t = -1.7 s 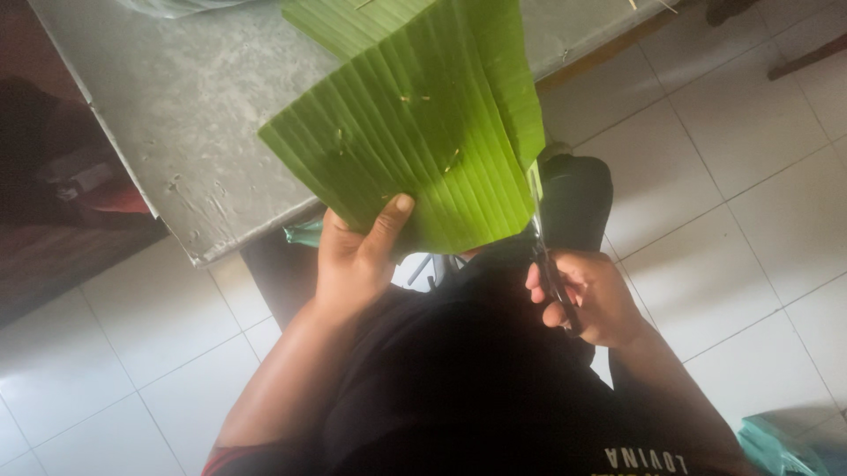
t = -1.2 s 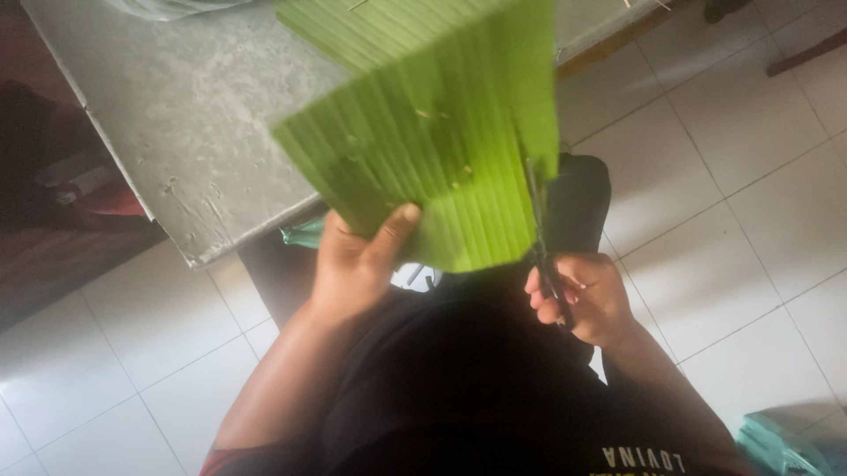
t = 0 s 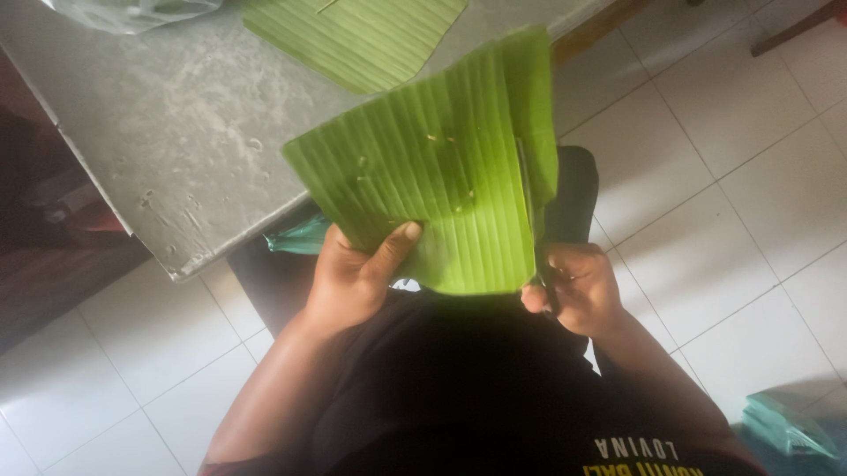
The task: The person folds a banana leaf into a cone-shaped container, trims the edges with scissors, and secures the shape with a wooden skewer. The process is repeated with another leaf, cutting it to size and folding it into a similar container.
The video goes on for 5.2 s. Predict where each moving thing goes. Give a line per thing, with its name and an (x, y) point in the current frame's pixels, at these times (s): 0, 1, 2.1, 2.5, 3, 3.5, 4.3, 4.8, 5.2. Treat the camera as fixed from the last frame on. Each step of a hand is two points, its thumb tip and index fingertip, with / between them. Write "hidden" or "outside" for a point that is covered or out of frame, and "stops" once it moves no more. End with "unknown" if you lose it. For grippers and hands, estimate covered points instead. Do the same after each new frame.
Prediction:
square pinned banana leaf: (437, 169) (463, 228) (336, 115) (341, 120) (351, 129) (380, 141) (435, 180) (459, 203) (449, 195)
black-handled scissors: (537, 231) (559, 216) (547, 190) (507, 240) (505, 234) (513, 225) (545, 208) (570, 201) (559, 190)
left hand: (416, 234)/(423, 240) (441, 263)/(453, 260) (338, 175)/(349, 137) (371, 171)/(389, 174) (377, 182)/(396, 181) (402, 199)/(427, 176) (457, 229)/(456, 193) (479, 243)/(481, 211) (466, 236)/(462, 202)
right hand: (535, 298)/(551, 295) (563, 288)/(533, 260) (536, 260)/(516, 242) (511, 312)/(486, 275) (506, 307)/(498, 281) (499, 296)/(502, 279) (533, 289)/(513, 268) (559, 280)/(524, 241) (549, 272)/(520, 251)

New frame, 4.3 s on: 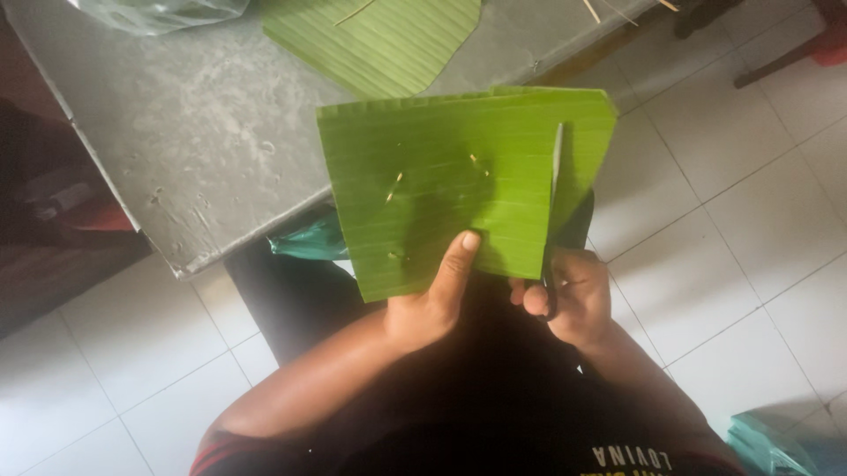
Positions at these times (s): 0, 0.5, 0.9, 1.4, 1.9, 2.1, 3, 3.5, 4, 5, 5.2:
square pinned banana leaf: (453, 189) (473, 213) (464, 205) (368, 159) (364, 166) (370, 169) (428, 143) (397, 135) (403, 146) (400, 147) (449, 184)
black-handled scissors: (552, 222) (577, 217) (565, 206) (512, 265) (514, 252) (516, 255) (630, 161) (503, 275) (499, 272) (504, 271) (607, 181)
left hand: (472, 237)/(472, 203) (491, 252)/(494, 221) (478, 245)/(475, 212) (422, 207)/(434, 192) (421, 213)/(445, 192) (426, 216)/(447, 192) (425, 212)/(432, 187) (400, 204)/(407, 180) (403, 219)/(410, 197) (395, 224)/(402, 197) (394, 257)/(414, 218)
right hand: (539, 300)/(518, 280) (565, 292)/(529, 254) (554, 284)/(524, 264) (526, 332)/(493, 302) (507, 316)/(507, 306) (506, 310)/(510, 303) (564, 236)/(570, 232) (511, 345)/(500, 305) (515, 349)/(503, 314) (516, 328)/(514, 309) (584, 266)/(570, 237)

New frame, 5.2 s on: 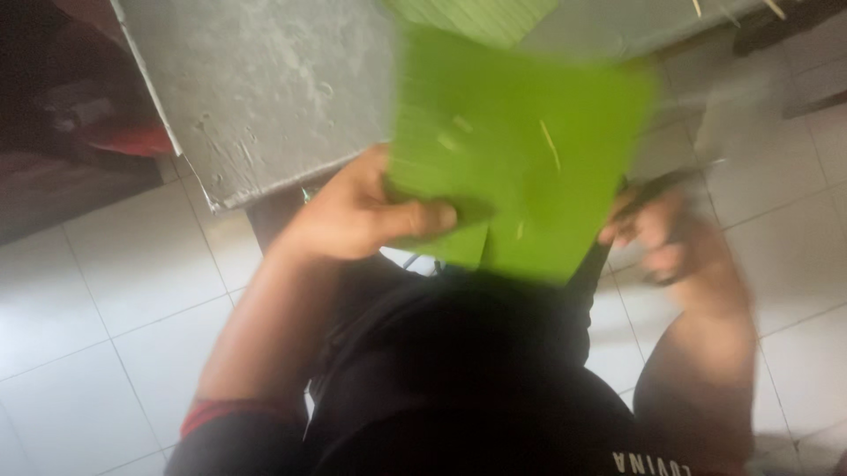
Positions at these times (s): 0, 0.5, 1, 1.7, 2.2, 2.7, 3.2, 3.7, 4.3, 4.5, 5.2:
square pinned banana leaf: (510, 159) (557, 207) (440, 65) (465, 94) (461, 97) (475, 167) (477, 183) (474, 190) (490, 84) (463, 40) (465, 38)
black-handled scissors: (668, 185) (739, 156) (623, 192) (532, 242) (534, 238) (622, 273) (617, 276) (605, 275) (569, 255) (548, 256) (500, 220)
left hand: (450, 223)/(477, 187) (396, 137)/(517, 165) (431, 140)/(430, 107) (446, 166)/(454, 138) (448, 171)/(451, 144) (404, 214)/(439, 141) (413, 233)/(450, 174) (411, 240)/(449, 182) (406, 103)/(438, 76) (435, 105)/(436, 75) (446, 119)/(460, 98)
right hand: (625, 269)/(614, 237) (618, 194)/(637, 149) (583, 254)/(566, 230) (528, 309)/(533, 285) (533, 288)/(536, 287) (652, 351)/(621, 286) (649, 323)/(631, 300) (634, 310)/(637, 302) (614, 325)/(549, 280) (577, 330)/(528, 278) (499, 296)/(498, 271)

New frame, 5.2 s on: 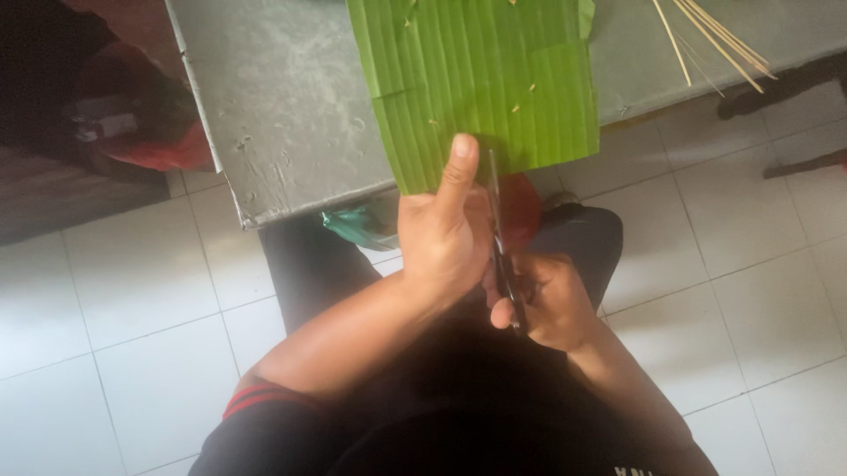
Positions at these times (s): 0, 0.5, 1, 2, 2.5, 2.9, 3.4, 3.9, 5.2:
square pinned banana leaf: (479, 82) (476, 88) (466, 89) (381, 124) (384, 133) (386, 150) (386, 155) (385, 149) (415, 162)
black-handled scissors: (502, 245) (506, 241) (507, 233) (564, 37) (523, 32) stops
thin wooden skewer: hidden hidden hidden (455, 25) (455, 25) (455, 25) (455, 25) (466, 29) (418, 187)
left hand: (458, 151)/(470, 133) (458, 153)/(472, 132) (462, 155)/(471, 141) (360, 224)/(309, 158) (353, 202)/(353, 174) (381, 209)/(384, 198) (403, 204)/(399, 185) (389, 206)/(398, 203) (411, 202)/(412, 169)
right hand: (497, 317)/(494, 294) (504, 311)/(499, 296) (494, 301)/(500, 284) (574, 82)/(599, 42) (431, 206)/(416, 173) (439, 202)/(424, 197) (416, 195)/(426, 183) (477, 40)/(460, 19) (457, 187)/(447, 173)

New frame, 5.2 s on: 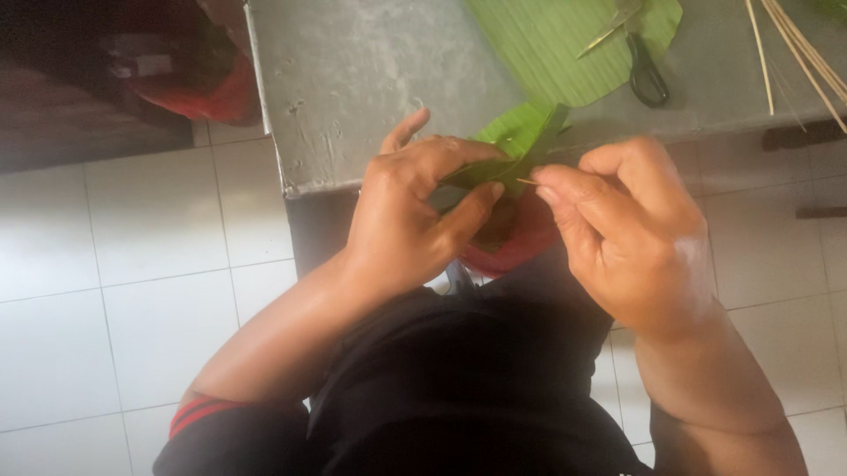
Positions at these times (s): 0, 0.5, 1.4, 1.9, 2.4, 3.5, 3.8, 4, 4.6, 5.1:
square pinned banana leaf: (506, 152) (499, 143) (530, 211) (505, 163) (536, 116) (435, 143) (428, 144) (432, 138) stops
thin wooden skewer: (528, 181) (534, 191) hidden hidden hidden hidden hidden hidden (452, 173) (453, 179)
left hand: (491, 193)/(501, 159) (506, 210)/(519, 183) (517, 254)/(540, 220) (545, 239)/(540, 227) (539, 222)/(554, 209) (392, 198)/(409, 181) (416, 182)/(417, 169) (428, 184)/(431, 176) (429, 181)/(431, 152) (438, 192)/(446, 176)
right hand: (547, 186)/(547, 169) (551, 196)/(547, 190) (544, 229)/(556, 226) (567, 213)/(575, 207) (602, 198)/(608, 195) (471, 206)/(448, 193) (476, 198)/(450, 195) (449, 186)/(457, 173) (481, 173)/(471, 159) (477, 191)/(471, 182)

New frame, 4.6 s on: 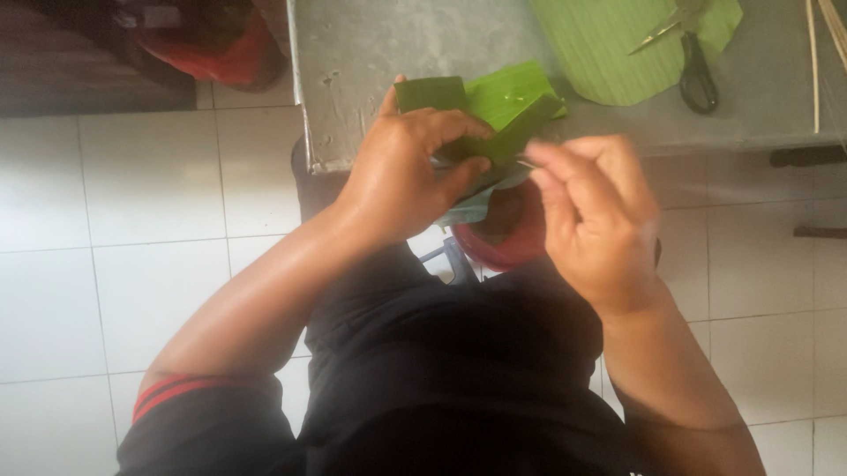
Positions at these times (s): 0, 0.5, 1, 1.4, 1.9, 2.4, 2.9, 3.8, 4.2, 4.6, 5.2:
square pinned banana leaf: (482, 116) (489, 121) (494, 128) (495, 134) (497, 132) (490, 128) (504, 98) (499, 134) (497, 129) (490, 121) (484, 102)
left hand: (479, 169)/(486, 138) (489, 181)/(502, 165) (506, 188)/(518, 170) (482, 185)/(506, 166) (483, 184)/(507, 172) (510, 190)/(517, 168) (514, 168)/(523, 166) (422, 145)/(428, 137) (437, 166)/(457, 164) (463, 166)/(467, 141) (471, 169)/(474, 146)
right hand: (541, 166)/(537, 151) (531, 185)/(530, 175) (530, 182)/(534, 178) (528, 175)/(535, 172) (525, 177)/(528, 179) (533, 179)/(541, 175) (537, 173)/(544, 169) (500, 231)/(504, 178) (528, 193)/(501, 176) (499, 180)/(508, 169) (593, 121)/(583, 97)

